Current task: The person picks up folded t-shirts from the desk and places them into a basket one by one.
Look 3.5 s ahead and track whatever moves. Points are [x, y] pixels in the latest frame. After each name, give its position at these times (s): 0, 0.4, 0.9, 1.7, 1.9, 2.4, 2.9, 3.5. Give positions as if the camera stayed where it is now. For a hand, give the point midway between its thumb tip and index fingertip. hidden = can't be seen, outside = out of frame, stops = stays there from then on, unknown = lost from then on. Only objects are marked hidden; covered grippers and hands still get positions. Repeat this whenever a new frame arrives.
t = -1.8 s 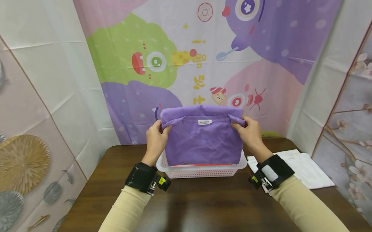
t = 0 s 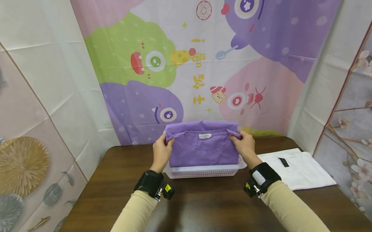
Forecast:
left hand: [172, 138] [172, 141] [173, 143] [175, 151] [175, 152] [173, 150] [173, 157] [174, 158]
right hand: [228, 137] [228, 139] [228, 141] [224, 149] [223, 149] [224, 149] [225, 157] [224, 158]

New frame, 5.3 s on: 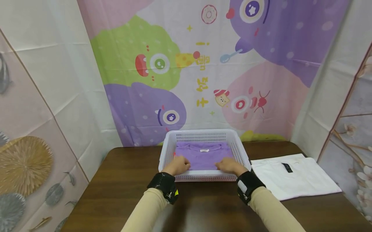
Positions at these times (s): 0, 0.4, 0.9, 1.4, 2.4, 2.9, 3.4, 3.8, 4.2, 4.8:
white t-shirt: [295, 176] [295, 176] [295, 176] [295, 176] [295, 176] [295, 176] [294, 176] [294, 176] [292, 180] [290, 192]
left hand: [188, 164] [190, 163] [189, 165] [201, 162] [260, 192] [262, 189] [267, 189] [271, 188] [265, 193] [264, 208]
right hand: [212, 163] [212, 163] [212, 163] [223, 159] [314, 189] [312, 189] [290, 185] [289, 187] [287, 188] [308, 201]

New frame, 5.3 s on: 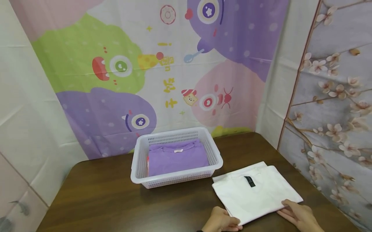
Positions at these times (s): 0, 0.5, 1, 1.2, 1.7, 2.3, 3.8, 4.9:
white t-shirt: [256, 192] [255, 193] [245, 199] [235, 203] [210, 210] [196, 213] [190, 215] [188, 214]
left hand: [234, 215] [224, 202] [212, 209] [201, 212] [172, 221] [156, 213] [150, 210] [150, 207]
right hand: [275, 199] [284, 199] [275, 206] [266, 209] [242, 216] [222, 198] [212, 196] [211, 191]

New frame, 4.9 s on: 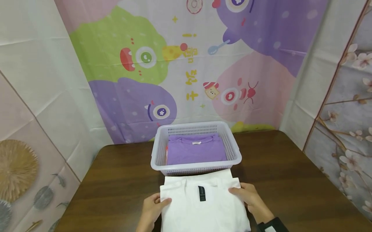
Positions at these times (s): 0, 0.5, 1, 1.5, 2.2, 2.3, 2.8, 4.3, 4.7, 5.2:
white t-shirt: [203, 204] [202, 203] [201, 197] [201, 183] [196, 149] [195, 145] [195, 135] [197, 147] stops
left hand: [167, 193] [166, 193] [165, 190] [164, 178] [157, 145] [157, 141] [160, 132] [167, 144] stops
right hand: [227, 185] [228, 184] [230, 184] [232, 172] [228, 139] [227, 135] [225, 128] [222, 137] [218, 140] [217, 142]

